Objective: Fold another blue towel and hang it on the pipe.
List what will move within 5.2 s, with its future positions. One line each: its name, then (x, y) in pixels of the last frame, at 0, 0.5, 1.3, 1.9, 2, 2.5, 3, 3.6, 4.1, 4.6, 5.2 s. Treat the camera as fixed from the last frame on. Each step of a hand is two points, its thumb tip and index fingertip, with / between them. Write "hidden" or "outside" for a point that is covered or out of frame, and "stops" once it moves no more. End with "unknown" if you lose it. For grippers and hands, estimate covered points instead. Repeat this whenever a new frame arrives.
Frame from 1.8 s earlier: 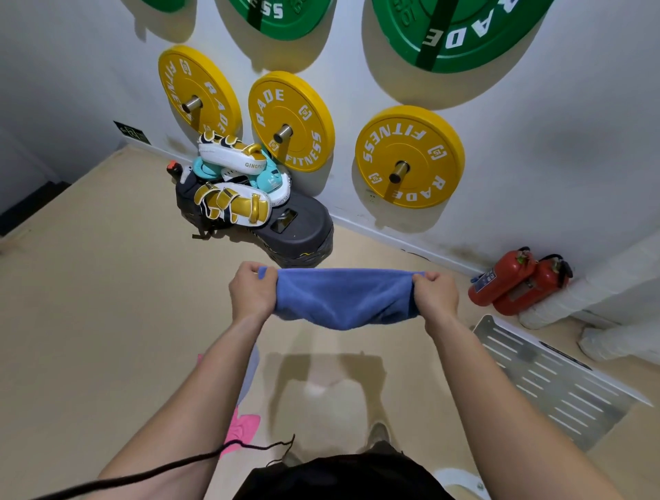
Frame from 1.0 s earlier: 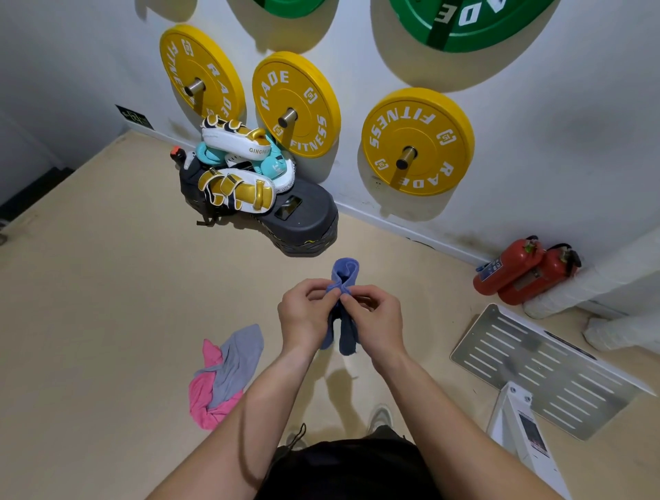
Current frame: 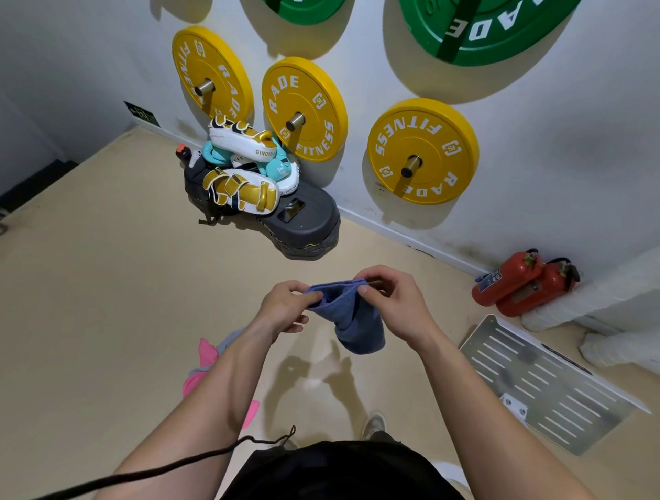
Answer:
blue towel: (351, 312) (344, 322) (363, 301) (348, 301) (346, 299) (387, 240) (374, 253) (364, 306) (366, 298) (355, 276) (360, 267)
left hand: (320, 293)/(313, 298) (301, 300)/(304, 298) (337, 298)/(337, 283) (368, 266)/(368, 261) (362, 255)/(361, 248) (357, 285)/(351, 285) (303, 243)/(300, 239) (362, 263)/(353, 256) (357, 263)/(348, 241) (301, 230)/(296, 243) (279, 226)/(277, 240)
right hand: (365, 288)/(356, 284) (373, 305)/(364, 305) (401, 274)/(397, 273) (372, 278)/(375, 263) (365, 263)/(370, 255) (404, 153)/(397, 152) (455, 214)/(456, 220) (362, 268)/(355, 260) (364, 262)/(361, 258) (416, 248)/(418, 228) (455, 242)/(447, 248)

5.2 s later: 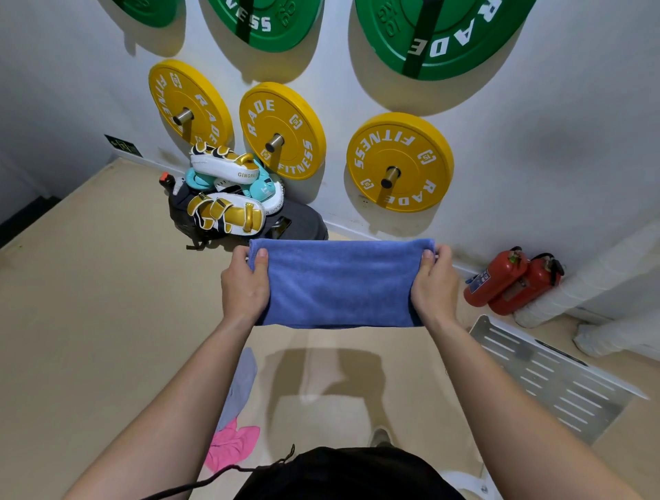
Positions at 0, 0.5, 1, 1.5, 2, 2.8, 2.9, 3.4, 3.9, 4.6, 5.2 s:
blue towel: (341, 282) (342, 302) (341, 294) (340, 287) (399, 282) (587, 230) (596, 218) outside outside outside outside
left hand: (258, 249)/(258, 263) (324, 262)/(324, 281) (335, 260)/(345, 270) (328, 269)/(334, 273) (366, 240)/(364, 251) (559, 191)/(549, 203) (566, 181)/(555, 195) outside outside outside outside
right hand: (431, 250)/(424, 257) (359, 266)/(358, 276) (349, 272)/(340, 265) (347, 309)/(365, 252) (422, 260)/(418, 261) (622, 223)/(601, 233) (632, 213)/(615, 218) outside outside outside outside

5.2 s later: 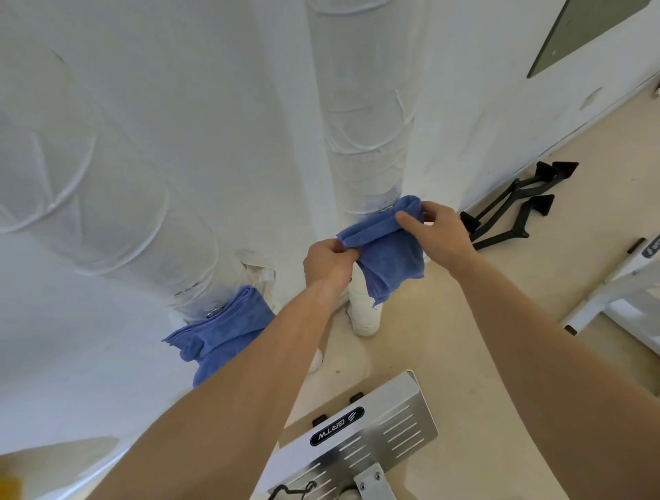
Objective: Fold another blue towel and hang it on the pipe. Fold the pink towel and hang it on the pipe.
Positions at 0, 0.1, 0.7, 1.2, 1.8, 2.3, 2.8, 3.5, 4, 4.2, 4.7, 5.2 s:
blue towel: (387, 248) (387, 248) (391, 251) (391, 254) (391, 250) (391, 249) (392, 250) (375, 270) (375, 270) (375, 270) hidden hidden
left hand: (353, 244)/(355, 246) (360, 237)/(351, 233) (368, 230)/(363, 232) (391, 257)/(377, 241) (376, 257)/(375, 234) (376, 259)/(382, 247) (369, 258)/(372, 249) (207, 370)/(196, 310) outside unknown
right hand: (398, 212)/(403, 215) (396, 216)/(406, 214) (403, 218)/(415, 203) (402, 252)/(398, 219) (411, 243)/(402, 216) (406, 256)/(402, 222) (407, 249)/(407, 237) (308, 335)/(319, 263) outside unknown

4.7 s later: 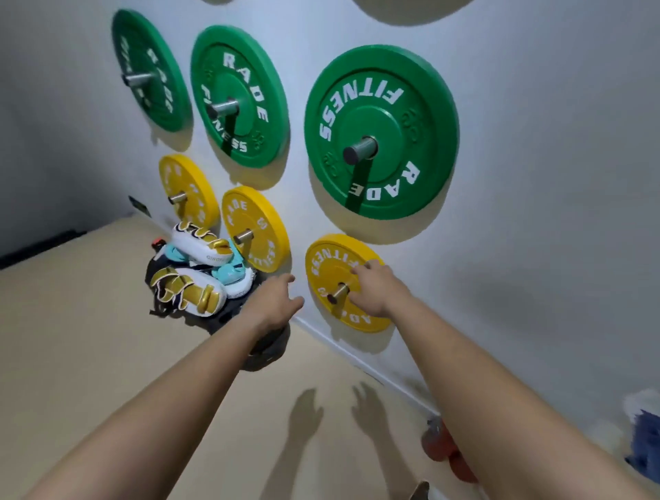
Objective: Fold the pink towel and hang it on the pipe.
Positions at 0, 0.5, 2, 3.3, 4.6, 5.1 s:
pink towel: hidden outside outside outside (205, 398) (298, 405)
left hand: (302, 298)/(291, 278) (41, 439)/(17, 425) outside outside (197, 379)/(188, 370) (294, 353)/(310, 341)
right hand: (350, 293)/(354, 270) (120, 385)/(118, 354) outside outside (220, 394)/(230, 391) (312, 363)/(296, 357)

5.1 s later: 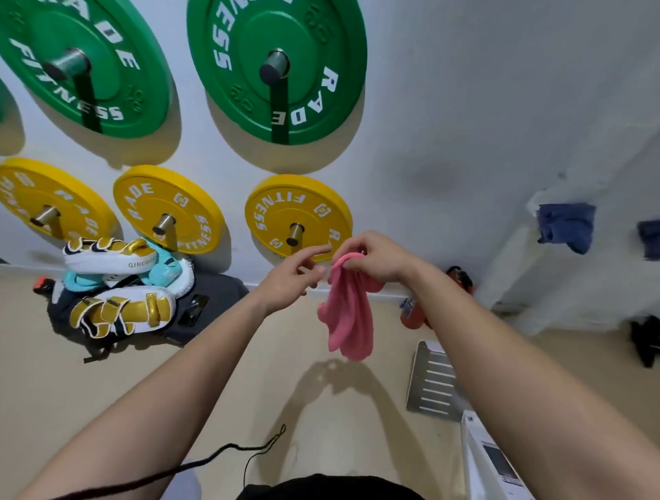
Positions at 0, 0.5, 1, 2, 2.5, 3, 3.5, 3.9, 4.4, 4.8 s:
pink towel: (349, 306) (362, 297) (343, 295) (320, 297) (330, 257) (292, 291) (311, 259) (309, 261) (308, 273) (308, 306)
left hand: (326, 267)/(332, 252) (332, 281)/(330, 274) (305, 245)/(309, 243) (307, 241)/(309, 254) (276, 259)/(277, 262) (294, 243)/(294, 245) (262, 275)/(273, 269) (238, 280)/(246, 272) (220, 271)/(222, 270) (250, 278)/(248, 279)
right hand: (347, 265)/(334, 265) (372, 244)/(374, 238) (393, 267)/(398, 264) (318, 230)/(318, 235) (383, 154)/(392, 177) (300, 250)/(304, 250) (328, 193)/(327, 198) (366, 186)/(367, 191) (381, 203)/(380, 208) (366, 250)/(370, 246)

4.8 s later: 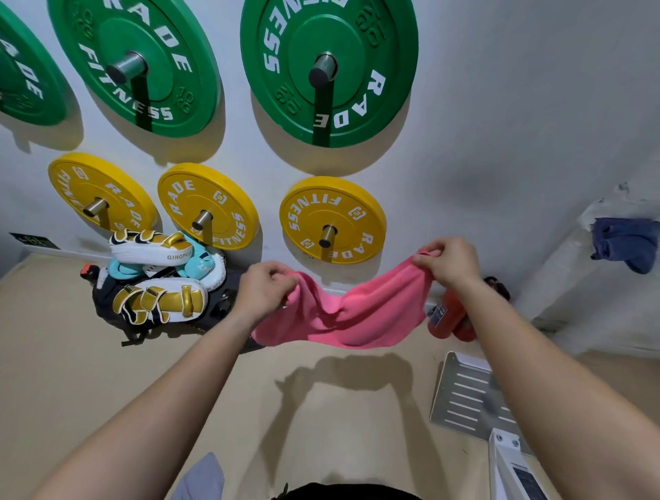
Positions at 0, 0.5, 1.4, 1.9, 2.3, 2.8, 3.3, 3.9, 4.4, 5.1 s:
pink towel: (351, 312) (373, 349) (355, 348) (363, 331) (361, 308) (369, 312) (376, 312) (358, 304) (348, 318) (345, 329)
left hand: (294, 280)/(292, 281) (349, 316)/(357, 304) (354, 305)/(355, 308) (351, 309)/(347, 303) (307, 332)/(315, 327) (280, 323)/(290, 319) (299, 306)/(298, 310) (287, 267)/(287, 277) (296, 269)/(290, 279) (341, 301)/(345, 298)
right hand: (412, 259)/(416, 255) (364, 302)/(368, 305) (358, 308)/(359, 307) (368, 273)/(363, 275) (389, 252)/(383, 253) (426, 261)/(423, 265) (438, 252)/(434, 258) (434, 265)/(432, 273) (411, 286)/(410, 291) (342, 305)/(343, 304)

